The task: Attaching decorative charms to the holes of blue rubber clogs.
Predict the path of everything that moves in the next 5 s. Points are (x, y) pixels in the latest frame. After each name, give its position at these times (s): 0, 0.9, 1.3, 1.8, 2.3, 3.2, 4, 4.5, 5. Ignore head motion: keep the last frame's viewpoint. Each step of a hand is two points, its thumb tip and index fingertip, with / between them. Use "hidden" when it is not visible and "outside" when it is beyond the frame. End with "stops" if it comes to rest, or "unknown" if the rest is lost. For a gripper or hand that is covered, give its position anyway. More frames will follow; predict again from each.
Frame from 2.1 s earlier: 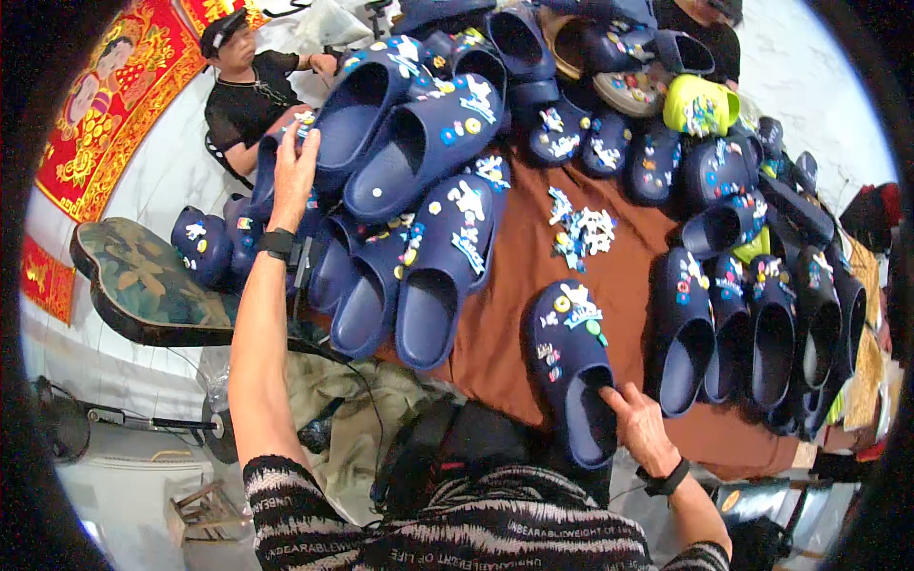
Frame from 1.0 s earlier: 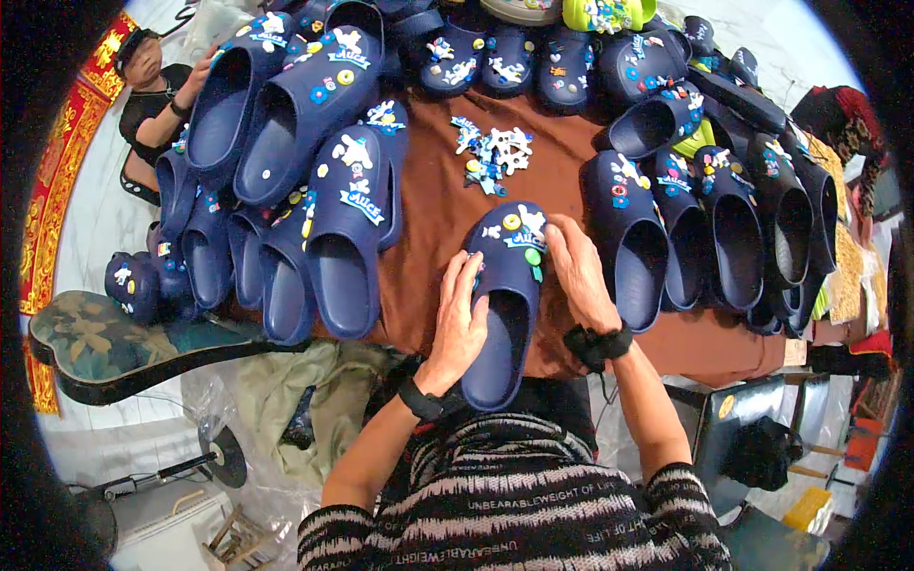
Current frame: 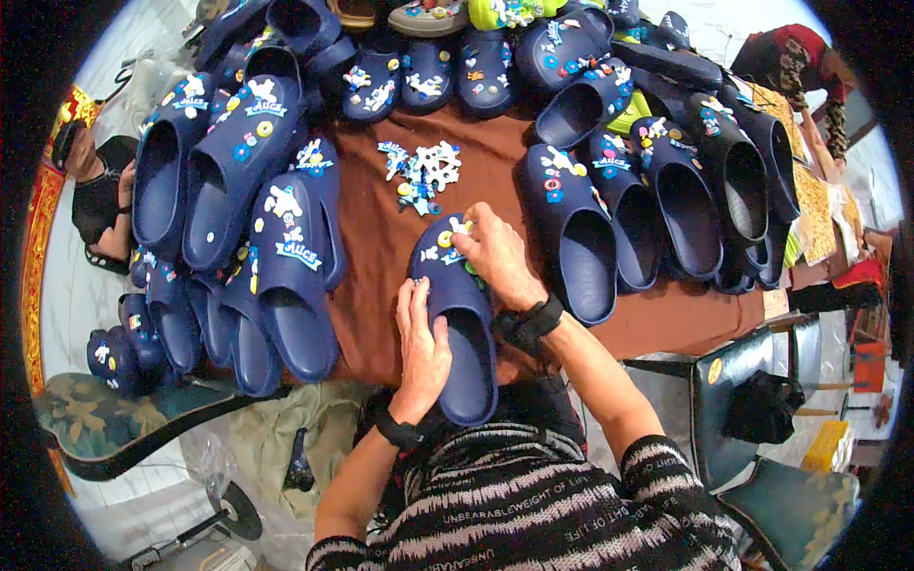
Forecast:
left hand: (434, 321)/(423, 281) (422, 306)/(410, 272) (424, 306)/(408, 272) (422, 305)/(406, 272) (419, 305)/(407, 271) (419, 307)/(407, 270) (422, 305)/(408, 271) (419, 309)/(407, 274) (430, 312)/(420, 273)
right hand: (455, 233)/(469, 222) (435, 230)/(452, 213) (440, 261)/(459, 246) (440, 268)/(445, 258) (448, 248)/(463, 241) (444, 257)/(454, 247) (452, 253)/(469, 252) (441, 261)/(447, 252) (438, 185)/(444, 169)

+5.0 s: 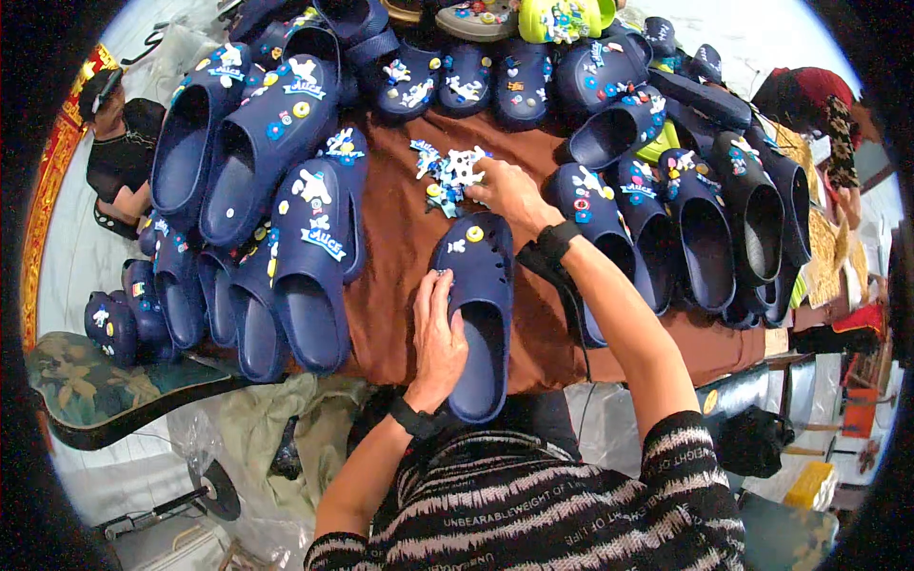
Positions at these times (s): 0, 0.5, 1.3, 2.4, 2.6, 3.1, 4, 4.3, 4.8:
red and white lettering charm: hidden hidden (448, 279) (448, 279) (448, 279) (424, 250) (441, 225) hidden hidden
left hand: (450, 313)/(446, 273) (452, 310)/(447, 271) (450, 311)/(439, 270) (454, 311)/(433, 270) (458, 312)/(432, 269) (439, 310)/(413, 269) (439, 311)/(424, 274) (453, 310)/(445, 273) (461, 310)/(453, 272)
right hand: (472, 188)/(479, 172) (468, 241)/(474, 224) (448, 249)/(448, 241) (474, 198)/(476, 202) (477, 169)/(473, 168) (422, 276)/(430, 270) (417, 253)/(428, 243) (439, 192)/(441, 184) (461, 249)/(461, 239)

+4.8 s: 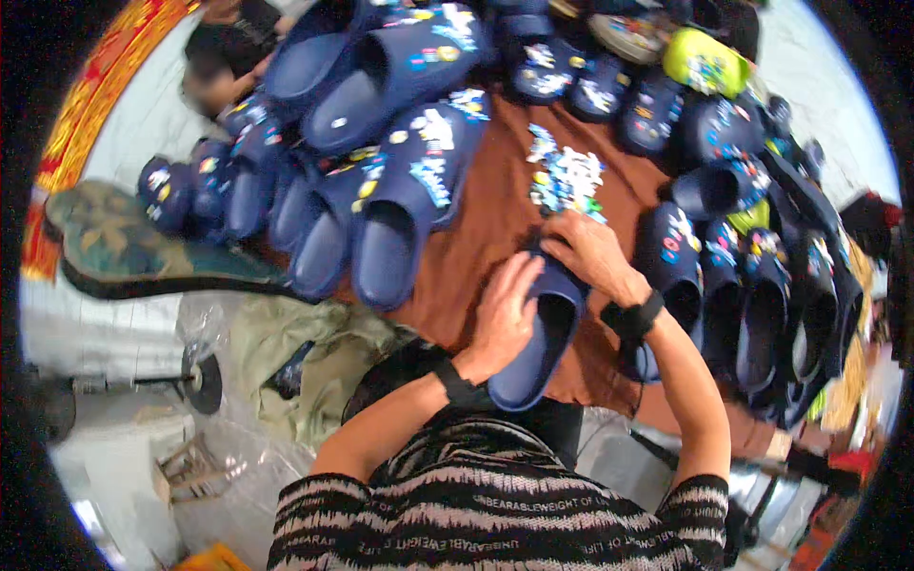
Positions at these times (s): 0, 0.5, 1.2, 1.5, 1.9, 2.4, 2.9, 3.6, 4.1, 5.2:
left hand: (527, 300)/(534, 262) (531, 302)/(516, 250) (530, 305)/(511, 250) (528, 306)/(512, 252) (529, 306)/(517, 252) (525, 303)/(528, 262) (519, 304)/(522, 262) (521, 306)/(522, 264) (521, 308)/(520, 265) (556, 285)/(558, 266)
right hand: (548, 243)/(549, 234) (538, 273)/(531, 262) (529, 279)/(530, 262) (529, 277)/(539, 264) (534, 271)/(533, 258) (575, 184)/(574, 183) (578, 162)/(568, 145) (595, 229)/(602, 218) (592, 210)/(592, 201) (573, 216)/(571, 203)

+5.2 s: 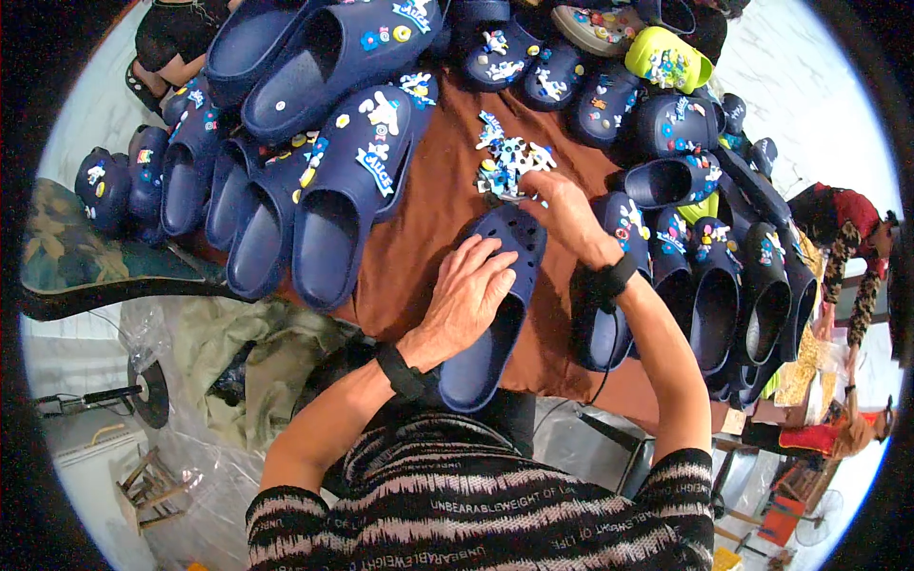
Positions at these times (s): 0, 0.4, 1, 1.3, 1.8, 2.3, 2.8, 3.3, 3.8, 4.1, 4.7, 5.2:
white bunny charm: (528, 198) (501, 220) (511, 222) (501, 223) (511, 221) stops
yellow ring charm: hidden hidden hidden hidden (525, 193) (541, 193) (537, 232) stops
right hand: (525, 205)/(523, 192) (515, 233)/(511, 223) (537, 226)/(524, 210) (517, 220)/(512, 209) (526, 196)/(527, 186) (538, 194)/(543, 195) (533, 231)/(537, 233) (532, 232)/(541, 233) (533, 237)/(548, 238) (540, 224)/(545, 234) (537, 196)/(544, 188) (555, 190)/(547, 185)

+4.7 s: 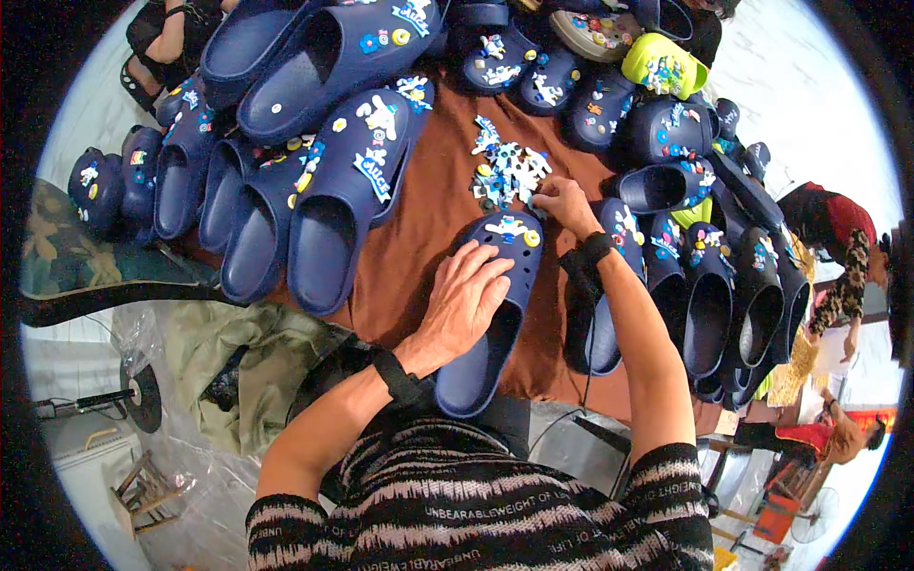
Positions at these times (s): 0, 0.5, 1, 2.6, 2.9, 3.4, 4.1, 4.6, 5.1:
blue Alice banner charm: hidden hidden hidden hidden hidden (534, 194) (532, 206) (542, 262) (534, 270)
round green charm: hidden hidden (536, 204) (529, 254) stops
right hand: (536, 202)/(542, 193) (553, 196)/(546, 191) (539, 203)/(538, 198) (523, 253)/(541, 273) (546, 221)/(554, 224) (534, 202)/(537, 195) (530, 214)/(530, 203) (545, 261)/(547, 269) (528, 272)/(542, 277)

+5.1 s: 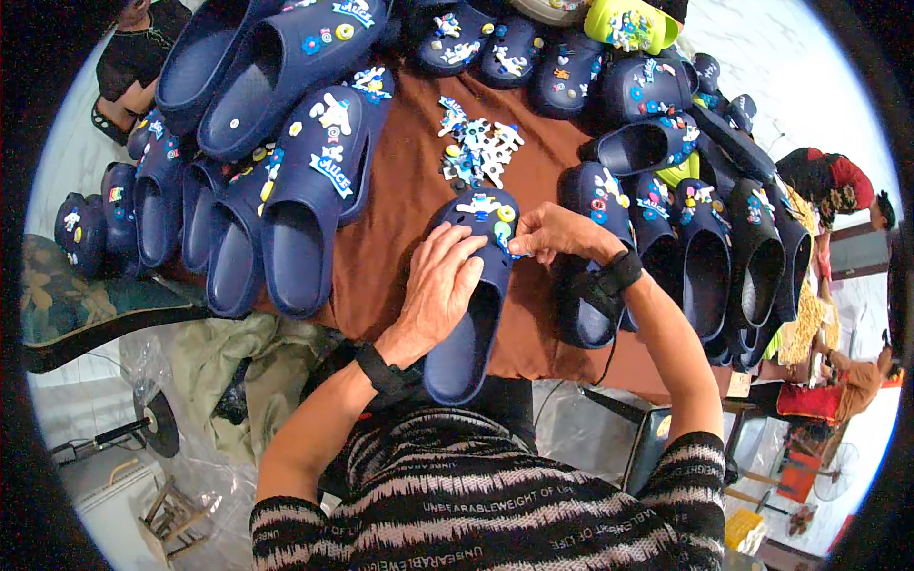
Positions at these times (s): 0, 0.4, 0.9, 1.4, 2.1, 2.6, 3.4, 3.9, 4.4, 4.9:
small teal charm: hidden hidden hidden (467, 171) (479, 163) (504, 171) (509, 262) (503, 264) (506, 263) (511, 263)
right hand: (505, 249)/(522, 251) (500, 251)/(521, 249) (511, 221)/(533, 228) (474, 182)/(471, 176) (482, 163)/(481, 171) (509, 168)/(507, 175) (510, 257)/(516, 264) (501, 262)/(510, 270) (505, 261)/(516, 274) (496, 179)/(487, 172)

